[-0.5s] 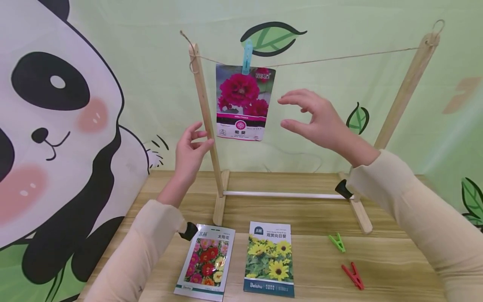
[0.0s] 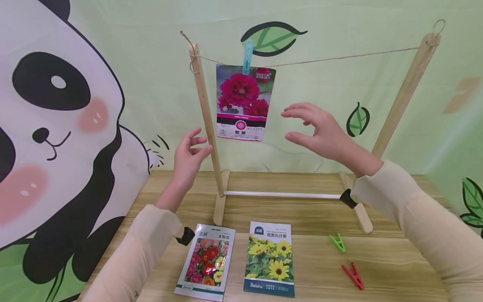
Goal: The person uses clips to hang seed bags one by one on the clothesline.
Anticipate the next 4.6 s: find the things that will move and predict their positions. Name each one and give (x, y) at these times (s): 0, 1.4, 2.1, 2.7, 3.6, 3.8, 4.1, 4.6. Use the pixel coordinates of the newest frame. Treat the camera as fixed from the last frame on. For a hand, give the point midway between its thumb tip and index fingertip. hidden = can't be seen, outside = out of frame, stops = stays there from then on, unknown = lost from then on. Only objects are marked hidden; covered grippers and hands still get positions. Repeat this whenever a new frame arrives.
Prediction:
left hand: (207, 138) (205, 150) (205, 156) (204, 159) (204, 164) (204, 165) (203, 167) (204, 172)
right hand: (278, 128) (284, 148) (289, 155) (292, 159) (295, 170) (295, 171) (295, 175) (295, 179)

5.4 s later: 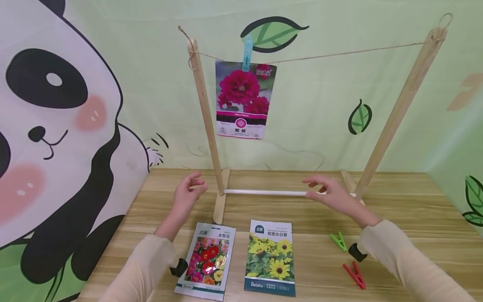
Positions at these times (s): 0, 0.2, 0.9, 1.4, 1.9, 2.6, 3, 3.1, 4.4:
left hand: (205, 177) (205, 179) (205, 184) (204, 189) (203, 194) (204, 202) (203, 206) (203, 207) (200, 215)
right hand: (296, 184) (296, 185) (298, 190) (299, 195) (302, 199) (307, 205) (309, 208) (310, 209) (316, 221)

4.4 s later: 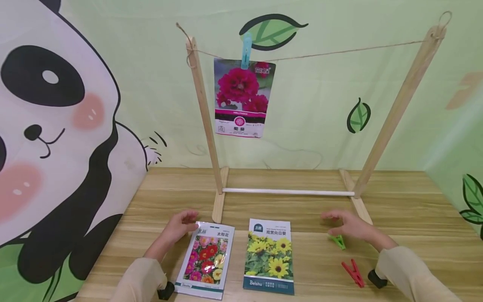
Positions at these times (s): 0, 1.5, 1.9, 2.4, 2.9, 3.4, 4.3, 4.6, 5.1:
right hand: (315, 219) (325, 230) (329, 232) (333, 236) (333, 233) (329, 232) (329, 232) (329, 228) (329, 224)

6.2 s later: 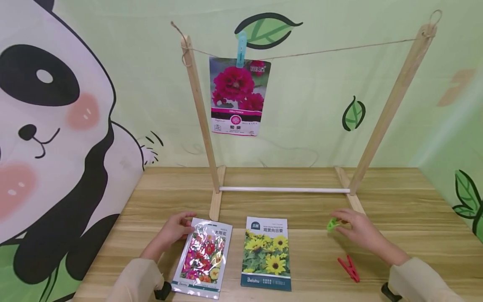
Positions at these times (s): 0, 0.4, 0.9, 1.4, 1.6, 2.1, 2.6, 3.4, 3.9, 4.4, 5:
white seed packet with multicolored flowers: (203, 258) (203, 257) (203, 255) (204, 252) (204, 252) (206, 247) (208, 243) (212, 236) (216, 231) (223, 226) (230, 223)
green clothespin: (334, 224) (332, 222) (329, 218) (326, 213) (326, 211) (323, 206) (321, 201) (320, 196) (316, 193) (315, 190) (313, 185)
left hand: (197, 215) (196, 215) (195, 213) (196, 210) (197, 209) (196, 206) (196, 204) (196, 199) (198, 195) (203, 190) (209, 187)
right hand: (322, 216) (321, 214) (319, 210) (317, 206) (317, 205) (314, 200) (312, 196) (310, 191) (308, 189) (305, 185) (303, 181)

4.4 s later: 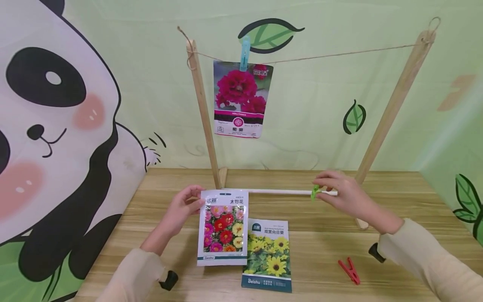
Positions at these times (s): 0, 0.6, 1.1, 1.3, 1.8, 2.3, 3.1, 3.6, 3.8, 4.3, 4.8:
white seed packet with multicolored flowers: (224, 227) (231, 223) (237, 221) (240, 218) (248, 213) (253, 209) (259, 200) (263, 196) (264, 194) (268, 189) (269, 185)
green clothespin: (315, 192) (314, 187) (314, 182) (314, 180) (313, 177) (312, 174) (312, 166) (313, 160) (313, 157) (312, 149) (312, 140)
left hand: (205, 191) (211, 188) (218, 185) (220, 183) (228, 180) (231, 177) (235, 169) (238, 164) (240, 162) (243, 158) (245, 154)
right hand: (306, 187) (304, 182) (303, 178) (303, 177) (303, 174) (302, 172) (303, 164) (304, 158) (303, 155) (303, 147) (303, 140)

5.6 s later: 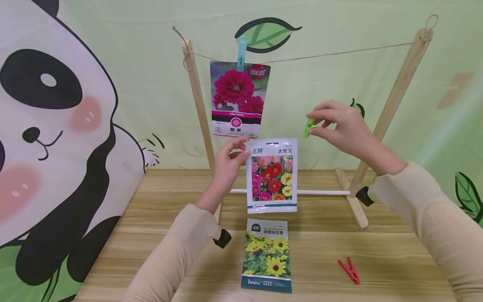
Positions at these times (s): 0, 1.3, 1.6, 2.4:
white seed packet with multicolored flowers: (272, 175) (279, 162) (281, 159) (285, 150)
green clothespin: (309, 128) (313, 106) (313, 101) (315, 87)
left hand: (246, 146) (252, 131) (254, 128) (257, 119)
right hand: (301, 127) (304, 106) (304, 103) (307, 89)

